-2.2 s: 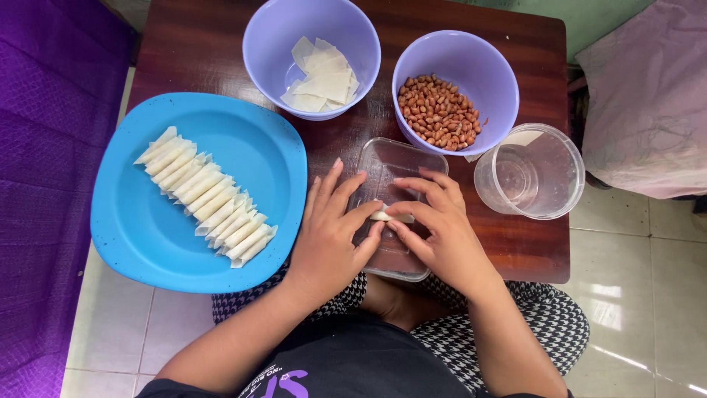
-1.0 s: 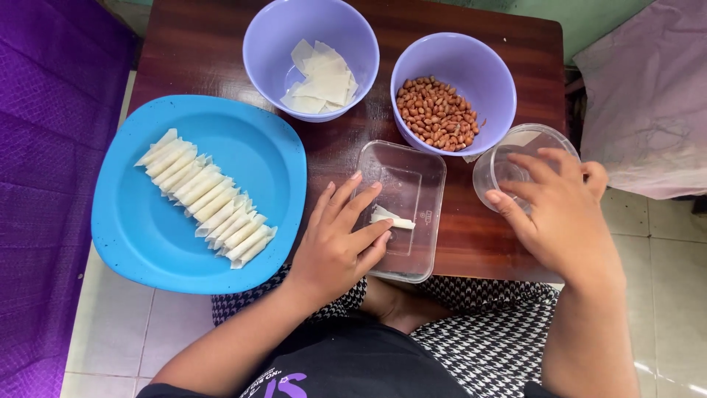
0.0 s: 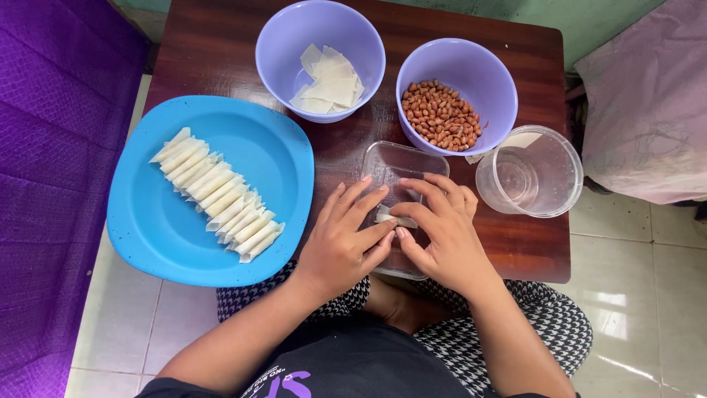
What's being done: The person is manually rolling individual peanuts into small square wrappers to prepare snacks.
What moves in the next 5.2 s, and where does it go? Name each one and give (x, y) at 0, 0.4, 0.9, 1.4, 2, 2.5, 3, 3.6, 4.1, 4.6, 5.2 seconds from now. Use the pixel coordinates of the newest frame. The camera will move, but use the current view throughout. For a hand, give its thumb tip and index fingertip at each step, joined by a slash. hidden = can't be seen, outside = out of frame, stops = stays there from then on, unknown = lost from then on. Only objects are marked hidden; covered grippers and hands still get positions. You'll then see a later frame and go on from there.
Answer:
rolled white wrapper: (393, 219) (391, 220) (395, 217) (393, 219) (392, 218) (406, 232) (390, 261) (335, 326) (289, 307) (280, 282) (248, 242)
left hand: (393, 229)/(395, 224) (391, 229)/(392, 227) (389, 229)/(393, 223) (384, 221)/(385, 215) (389, 225)/(390, 206) (400, 236)/(399, 225) (402, 270)/(402, 260) (324, 328)/(332, 323) (274, 326)/(272, 297) (256, 295)/(255, 286) (230, 257)/(229, 241)
right hand: (398, 231)/(393, 215) (393, 232)/(386, 215) (397, 233)/(391, 212) (396, 224)/(396, 218) (398, 223)/(397, 216) (402, 235)/(397, 234) (404, 274)/(400, 250) (316, 343)/(304, 320) (282, 317)/(276, 300) (266, 294)/(259, 283) (236, 249)/(240, 249)

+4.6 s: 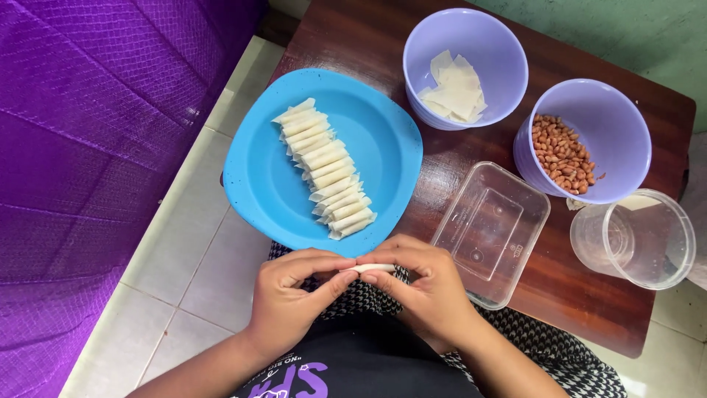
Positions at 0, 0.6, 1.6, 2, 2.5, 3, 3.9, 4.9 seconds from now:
rolled white wrapper: (372, 268) (353, 222) (352, 219) (357, 229) stops
white pointed wrapper sheet: hidden hidden hidden hidden hidden (458, 75) (472, 87) (496, 228)
left hand: (355, 274)/(354, 265) (340, 231)/(343, 215) (344, 221)/(345, 207) (363, 227)/(365, 213) (451, 107)/(457, 84) (432, 106)/(434, 102) (463, 79)/(462, 84) (487, 268)/(511, 203)
right hand: (365, 275)/(357, 263) (350, 226)/(347, 226) (350, 213)/(349, 205) (405, 232)/(403, 215) (499, 100)/(490, 92) (472, 117)/(474, 109) (486, 76)/(489, 76) (505, 233)/(508, 205)

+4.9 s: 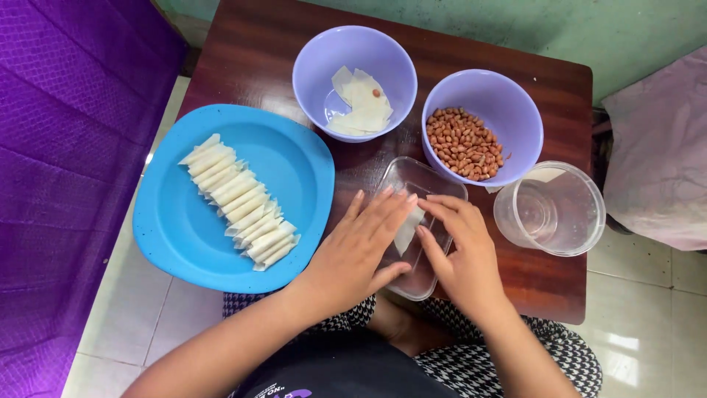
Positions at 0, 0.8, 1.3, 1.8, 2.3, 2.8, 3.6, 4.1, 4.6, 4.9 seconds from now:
reddish-brown peanut: hidden hidden hidden hidden hidden hidden hidden (484, 139) (434, 210) (408, 247)
left hand: (411, 268)/(414, 201) (417, 273)/(408, 216) (410, 249)/(411, 212) (405, 248)/(410, 231) (432, 260)/(436, 247) (452, 126)/(449, 143) (441, 136)/(445, 142) (446, 135)/(451, 143) (408, 250)/(412, 238) (400, 240)/(408, 227)
right hand: (421, 231)/(419, 202) (423, 246)/(416, 218) (420, 251)/(416, 222) (420, 253)/(416, 223) (446, 263)/(442, 239) (510, 165)/(502, 147) (497, 150)/(488, 148) (490, 153)/(486, 139) (418, 255)/(417, 243) (411, 254)/(410, 243)

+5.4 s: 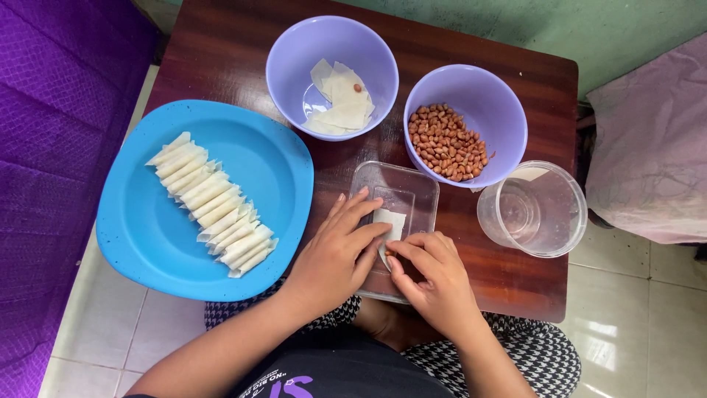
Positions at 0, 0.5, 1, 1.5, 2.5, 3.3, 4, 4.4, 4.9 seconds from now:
left hand: (380, 243)/(389, 230) (381, 244)/(389, 231) (382, 243)/(389, 232) (383, 254)/(386, 246) (384, 255)/(389, 249) (381, 251)/(381, 251) stops
right hand: (389, 260)/(388, 245) (391, 262)/(388, 251) (387, 269)/(387, 250) (392, 262)/(390, 249) (394, 261)/(390, 247) (396, 259)/(386, 246) (395, 257)/(387, 245) (398, 256)/(403, 250) (391, 260)/(391, 244)

